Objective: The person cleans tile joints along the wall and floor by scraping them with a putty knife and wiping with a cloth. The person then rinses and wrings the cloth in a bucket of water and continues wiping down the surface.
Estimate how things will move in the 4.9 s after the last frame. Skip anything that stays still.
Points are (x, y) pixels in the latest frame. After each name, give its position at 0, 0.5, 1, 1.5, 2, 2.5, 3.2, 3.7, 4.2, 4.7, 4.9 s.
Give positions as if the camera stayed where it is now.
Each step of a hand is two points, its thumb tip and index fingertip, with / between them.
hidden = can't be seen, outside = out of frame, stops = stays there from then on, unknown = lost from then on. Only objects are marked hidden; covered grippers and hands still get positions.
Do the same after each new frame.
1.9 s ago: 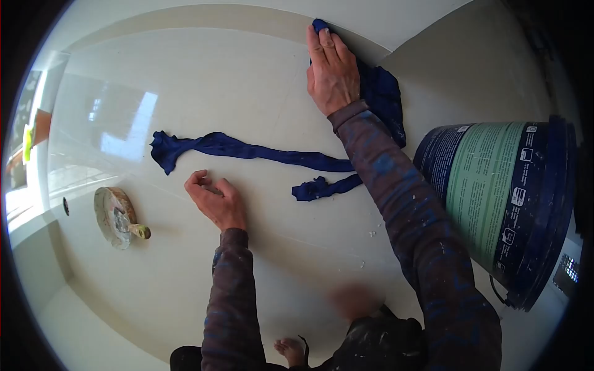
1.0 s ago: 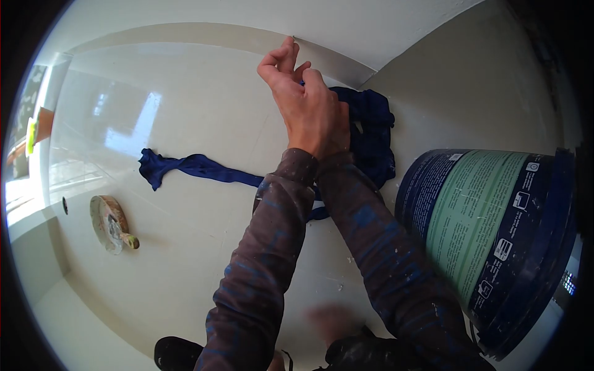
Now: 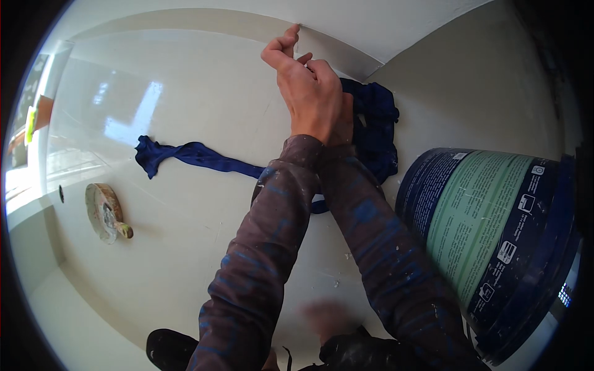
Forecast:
dark blue cloth: (373, 128) (374, 127) (374, 115) (369, 113) (396, 142) (397, 131) (348, 228) (314, 220) stops
paint-stained putty knife: (116, 224) (116, 224) (116, 224) (116, 224) (116, 224) (116, 224) (116, 224) (116, 224) (119, 227) (334, 184) (383, 159)
left hand: (311, 57)/(290, 41) (276, 99)/(250, 83) (236, 227)/(223, 218) (235, 228)/(221, 220) (235, 228)/(220, 219) (231, 232)/(216, 222) (216, 270)/(200, 264) (212, 296)/(197, 291) (204, 314)/(190, 311) (251, 269)/(241, 259) (308, 247)/(302, 232)
right hand: (295, 108)/(301, 82) (296, 100)/(300, 68) (289, 76)/(282, 36) (279, 85)/(280, 44) (331, 99)/(364, 63) (327, 110)/(351, 74) (294, 270)/(288, 256) (195, 239)/(197, 224) (122, 234)/(124, 223) (341, 224)/(324, 206) (382, 193)/(381, 168)

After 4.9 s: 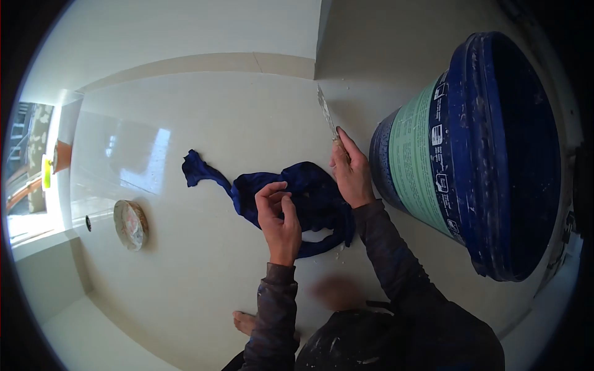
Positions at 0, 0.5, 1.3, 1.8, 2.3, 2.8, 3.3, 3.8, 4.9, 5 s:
paint-stained putty knife: (332, 125) (328, 105) (326, 104) (324, 103) (334, 98) (354, 142) stops
left hand: (284, 196)/(277, 185) (285, 185)/(274, 174) (285, 186)/(273, 173) (284, 185)/(273, 174) (284, 185)/(273, 174) (290, 133)/(276, 119) (301, 81)/(292, 80) (284, 69)/(294, 64) (286, 95)/(289, 94) (290, 89)/(293, 89)
right hand: (335, 147)/(335, 134) (331, 124)/(332, 113) (329, 123)/(330, 114) (329, 122)/(328, 113) (341, 104)/(340, 99) (350, 165)/(356, 147) stops

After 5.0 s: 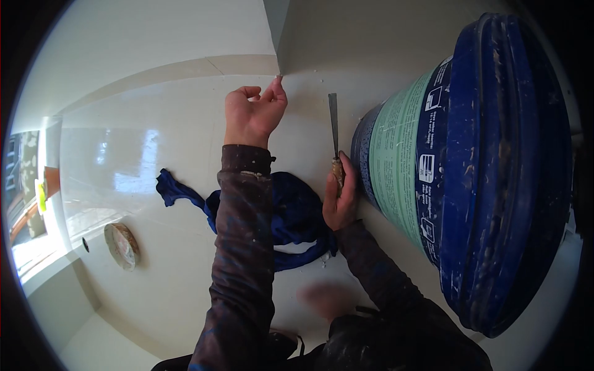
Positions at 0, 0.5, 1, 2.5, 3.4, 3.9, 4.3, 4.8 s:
dark blue cloth: (290, 206) (290, 206) (290, 206) (239, 232) (234, 289) (288, 339) (245, 334) (246, 338)
paint-stained putty knife: (336, 148) (339, 147) (329, 129) (304, 135) (304, 135) hidden hidden hidden
left hand: (256, 91)/(261, 90) (223, 96)/(242, 82) (185, 189)/(157, 189) (250, 253)/(226, 248) (266, 296)/(244, 298) (287, 342)/(281, 349) (257, 333)/(248, 338) (249, 354)/(246, 355)
right hand: (330, 178)/(340, 155) (331, 178)/(341, 154) (316, 169)/(331, 139) (202, 230)/(181, 212) (228, 287)/(203, 284) (269, 353)/(263, 355) (230, 337)/(221, 338) (228, 341)/(224, 343)

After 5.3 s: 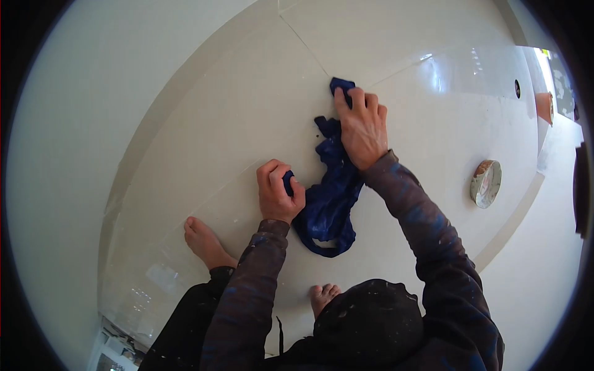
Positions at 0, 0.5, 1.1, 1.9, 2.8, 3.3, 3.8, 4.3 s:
dark blue cloth: (334, 184) (335, 167) (344, 203) (333, 176) (332, 171) (331, 169) (323, 173) (321, 182)
left hand: (291, 178)/(286, 165) (288, 176)/(282, 163) (288, 170)/(284, 157) (286, 166)/(282, 154) (287, 166)/(283, 154) (288, 168)/(283, 155) (289, 165)/(283, 153) (281, 164)/(275, 153)
right hand: (348, 117)/(340, 90) (345, 91)/(331, 68) (370, 154)/(378, 134) (341, 97)/(350, 94) (339, 96)/(353, 93) (345, 92)/(362, 91) (335, 102)/(336, 92) (332, 114)/(334, 104)

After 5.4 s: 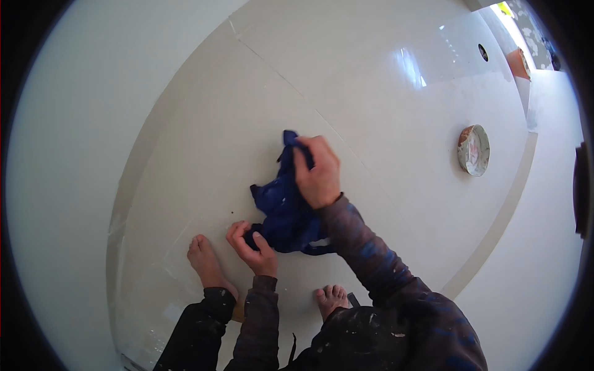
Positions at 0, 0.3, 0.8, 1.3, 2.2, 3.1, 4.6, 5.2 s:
dark blue cloth: (288, 202) (337, 146) (291, 226) (312, 188) (272, 146) (250, 124) (252, 142) (252, 142)
paint-stained putty knife: hidden hidden hidden hidden hidden hidden (405, 316) (292, 19)
left hand: (252, 232)/(241, 224) (298, 219)/(294, 205) (211, 212)/(205, 202) (309, 190)/(295, 161) (210, 133)/(204, 120) (222, 134)/(216, 124) (220, 137)/(209, 126) (231, 136)/(212, 126)
right hand: (297, 149)/(299, 140) (359, 60)/(362, 57) (228, 228)/(224, 220) (341, 125)/(344, 113) (241, 44)/(243, 38) (248, 40)/(247, 35) (404, 315)/(402, 318) (313, 16)/(310, 14)

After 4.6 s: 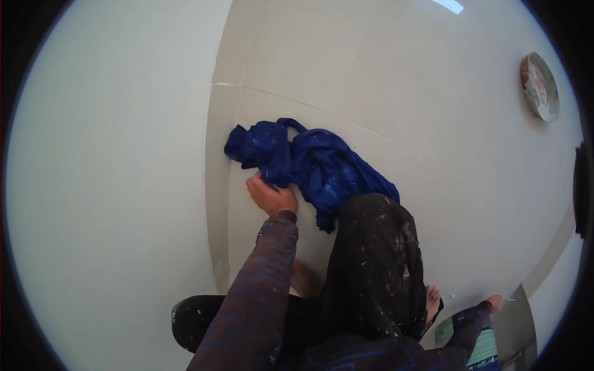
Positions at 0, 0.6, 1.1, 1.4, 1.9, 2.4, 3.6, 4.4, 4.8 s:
dark blue cloth: (311, 165) (311, 165) (311, 165) (311, 165) (311, 165) (311, 165) (308, 154) (315, 152) (303, 159)
paint-stained putty knife: (506, 300) (265, 47) (251, 46) (249, 49) (249, 52) (252, 58) (339, 28) stops
left hand: (274, 178)/(262, 173) (283, 174)/(264, 172) (288, 173)/(265, 172) (287, 171)/(266, 173) (286, 171)/(267, 171) (285, 175)/(267, 171) (290, 173)/(271, 172) (275, 178)/(268, 173) (276, 177)/(268, 171)
right hand: (505, 299)/(503, 302) (279, 33)/(275, 32) (261, 35)/(264, 33) (256, 40)/(260, 38) (257, 41)/(263, 38) (261, 47)/(268, 44) (239, 154)/(233, 143) (251, 86)/(251, 82) (252, 114)/(240, 109)

